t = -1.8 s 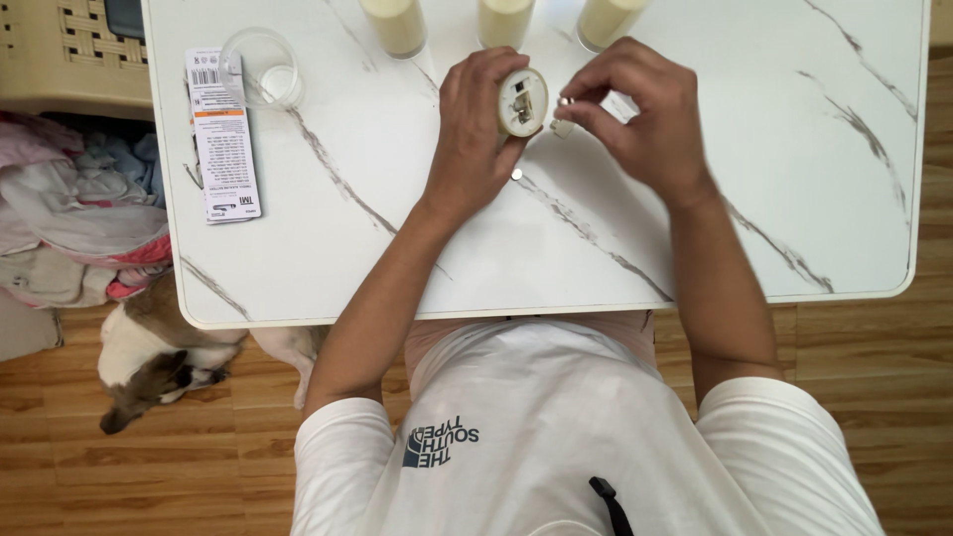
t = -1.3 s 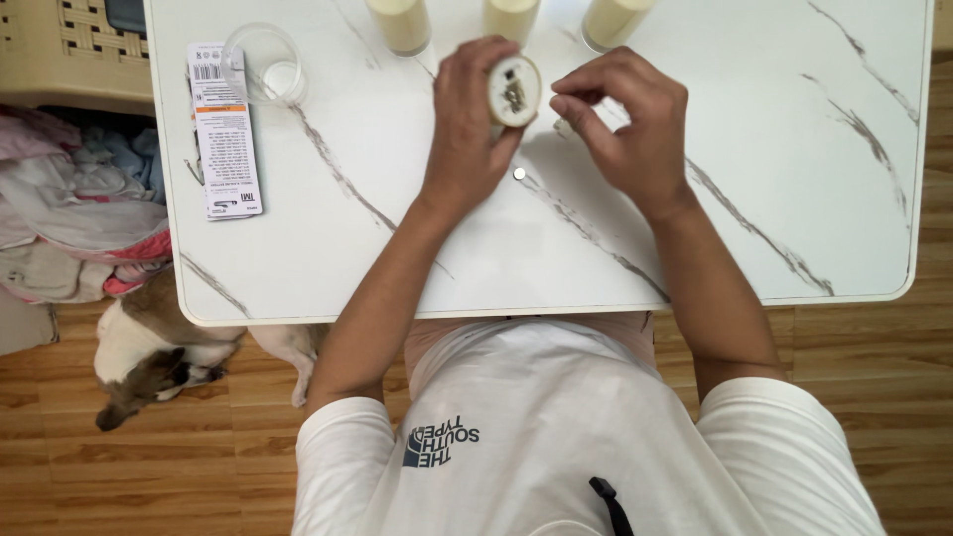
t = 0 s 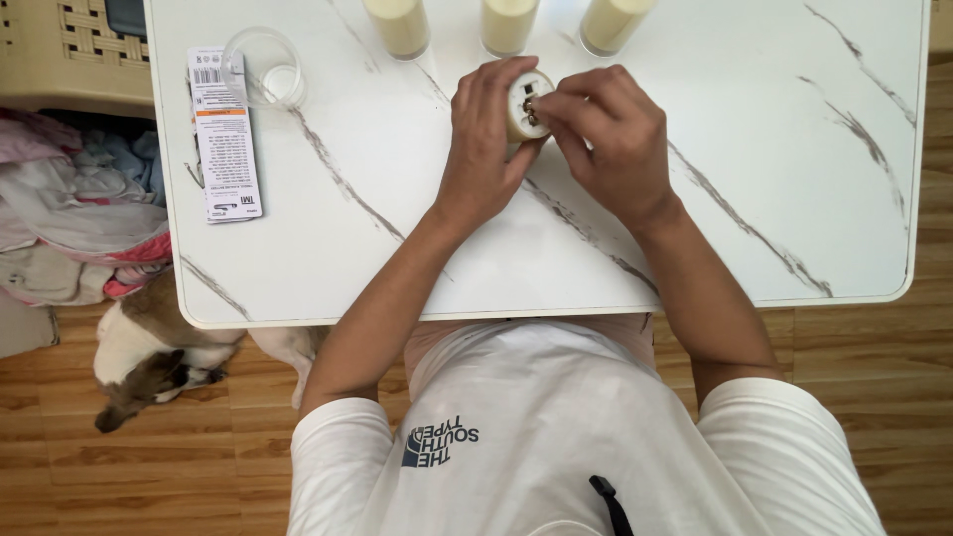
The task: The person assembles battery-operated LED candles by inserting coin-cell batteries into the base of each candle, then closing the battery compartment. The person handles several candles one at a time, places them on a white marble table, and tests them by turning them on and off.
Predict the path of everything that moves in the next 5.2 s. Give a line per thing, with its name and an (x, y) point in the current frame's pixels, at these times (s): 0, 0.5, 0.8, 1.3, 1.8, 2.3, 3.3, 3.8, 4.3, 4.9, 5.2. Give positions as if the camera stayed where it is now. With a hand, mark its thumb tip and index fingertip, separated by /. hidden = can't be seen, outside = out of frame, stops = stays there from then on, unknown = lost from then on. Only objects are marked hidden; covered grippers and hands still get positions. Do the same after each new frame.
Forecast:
yellow LED pillar candle: (527, 106) (514, 94) (511, 110) (527, 116) (529, 121) (532, 125) (665, 45) (694, 31) (725, 16) stops
silver coin-cell battery: (532, 106) (517, 101) (506, 113) hidden hidden hidden hidden hidden hidden hidden hidden
small white battery cover: (563, 127) (563, 127) (561, 128) (531, 120) (535, 125) (537, 129) hidden hidden hidden hidden hidden
left hand: (540, 139)/(532, 62) (522, 126)/(521, 40) (513, 132)/(524, 69) (531, 143)/(536, 52) (534, 148)/(544, 61) (531, 152)/(547, 62) (563, 135)/(549, 76) (555, 150)/(570, 130) (550, 132)/(560, 110) (442, 32)/outside (443, 25)/outside
right hand: (548, 110)/(543, 101) (575, 123)/(566, 93) (569, 126)/(565, 108) (533, 125)/(537, 106) (534, 130)/(539, 108) (532, 134)/(542, 113) (632, 85)/(681, 4) unknown

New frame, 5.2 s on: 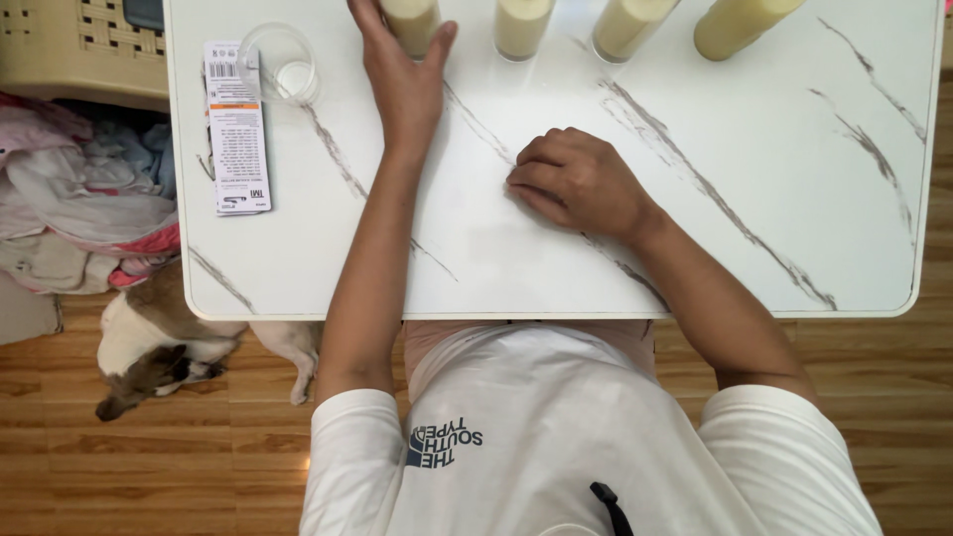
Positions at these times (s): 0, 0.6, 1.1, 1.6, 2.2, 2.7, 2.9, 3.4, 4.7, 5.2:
LED candle in clear holder: (412, 24) (468, 47) (500, 76) (497, 78) (452, 53) (419, 25) (404, 17) (397, 15) (397, 7) (397, 7)
LED candle in clear holder: (523, 27) (523, 27) (523, 27) (523, 27) (523, 27) (523, 27) (523, 27) (523, 27) (515, 12) (537, 52)
left hand: (452, 23)/outside (424, 33)/(483, 29) (474, 62)/(486, 56) (484, 61)/(478, 60) (471, 55)/(402, 11) (468, 30)/outside (447, 11)/outside (438, 8)/outside (550, 18)/outside (506, 28)/(553, 40)
right hand: (515, 188)/(517, 180) (534, 114)/(541, 102) (524, 121)/(530, 112) (524, 127)/(521, 120) (525, 129)/(527, 120) (501, 184)/(497, 169) (500, 185)/(496, 170) (500, 185)/(496, 169) (530, 141)/(531, 128) (585, 91)/(593, 80)

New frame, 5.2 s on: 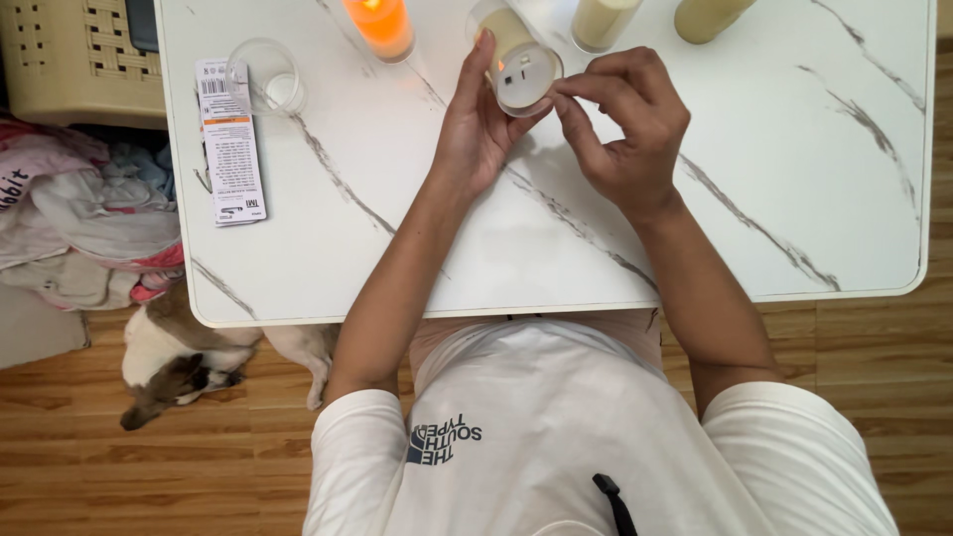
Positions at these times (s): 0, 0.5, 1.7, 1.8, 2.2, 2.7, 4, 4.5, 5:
LED candle in clear holder: (514, 60) (522, 65) (488, 19) stops
LED candle in clear holder: (603, 22) (603, 22) (603, 22) (603, 22) (603, 22) (605, 18) (532, 85) (530, 82) (538, 84)
left hand: (479, 39)/(530, 47) (495, 51)/(528, 57) (524, 21)/outside (524, 22)/outside (531, 26)/outside (547, 121)/(556, 103) (489, 74)/(534, 74) (504, 81)/(504, 41) (557, 129)/(506, 31)
right hand: (557, 94)/(562, 83) (547, 108)/(533, 94) (589, 65)/(584, 58) (591, 64)/(587, 56) (604, 50)/(609, 41) (580, 44)/outside (529, 141)/(543, 110) (540, 143)/(567, 106) (538, 130)/(554, 48)

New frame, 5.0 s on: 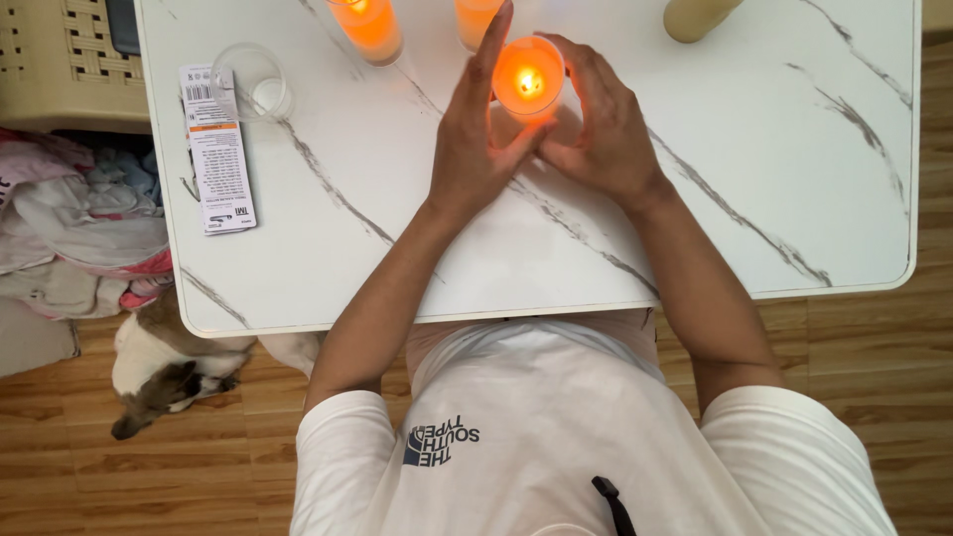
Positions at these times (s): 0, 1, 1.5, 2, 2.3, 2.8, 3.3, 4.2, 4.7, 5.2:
yellow LED pillar candle: (698, 18) (698, 18) (698, 18) (745, 16) (534, 85) (507, 87) (501, 85) (629, 41) (695, 19) (717, 4)
LED candle in clear holder: (529, 80) (588, 17) (573, 22) stops
left hand: (551, 125)/(496, 26) (550, 140)/(562, 113) (556, 137)/(568, 113) (562, 135)/(564, 81) (473, 72)/(504, 24) (458, 58)/(515, 40) (452, 62)/(507, 42) (551, 119)/(553, 73) (554, 138)/(563, 112) (549, 142)/(559, 116)
right hand: (531, 127)/(546, 43) (559, 26)/outside unknown

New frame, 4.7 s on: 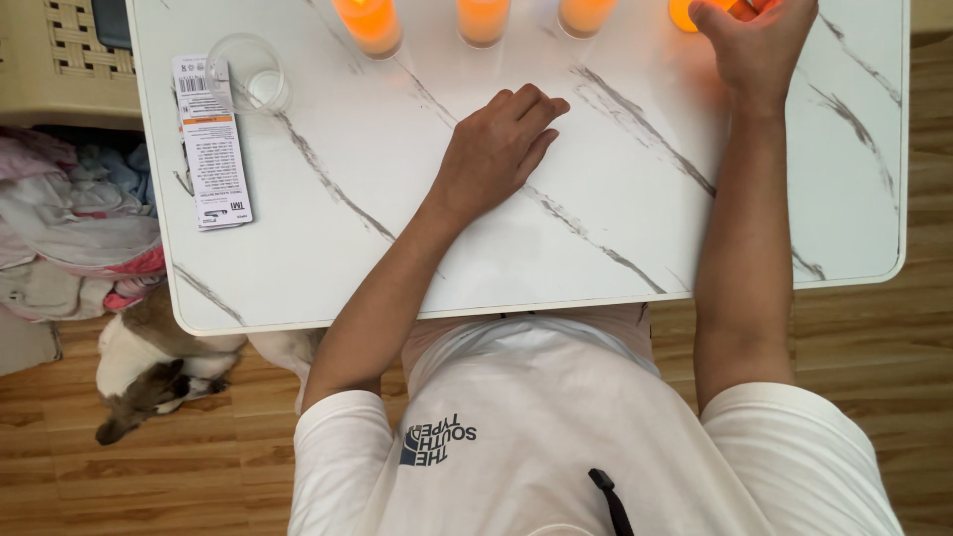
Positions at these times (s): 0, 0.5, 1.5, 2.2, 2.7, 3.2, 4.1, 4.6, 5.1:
yellow LED pillar candle: (703, 12) outside stops
LED candle in clear holder: (369, 25) (369, 25) (369, 25) (426, 43) (492, 84) (496, 87) (359, 4) (355, 4) (348, 10)
left hand: (552, 133)/(562, 108) (548, 137)/(559, 112) (421, 39)/outside (386, 39)/(424, 12) (472, 68)/(474, 47) (485, 71)/(474, 57) (404, 17)/outside (399, 17)/outside (480, 31)/outside

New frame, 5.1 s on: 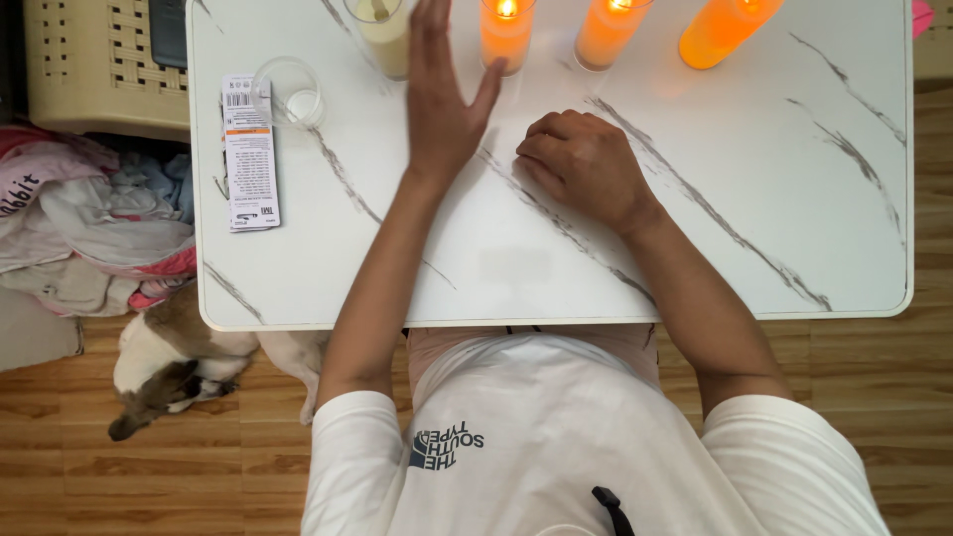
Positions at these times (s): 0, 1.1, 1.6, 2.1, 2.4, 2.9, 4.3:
LED candle in clear holder: (506, 33) (529, 84) (540, 90) (484, 53) (480, 47) (480, 35) (478, 28)
LED candle in clear holder: (610, 31) (610, 31) (610, 31) (610, 31) (610, 31) (610, 31) (605, 56)
left hand: (498, 62)/outside (502, 66)/(531, 75) (522, 80)/(538, 84) (517, 77)/outside (507, 67)/(447, 3) (509, 52)/outside (577, 68)/(546, 14)
right hand: (523, 162)/(525, 155) (555, 116)/(562, 112) (557, 116)/(562, 113) (543, 135)/(548, 129) (532, 152)/(539, 145) (538, 147)/(546, 140) (602, 118)/(612, 108)

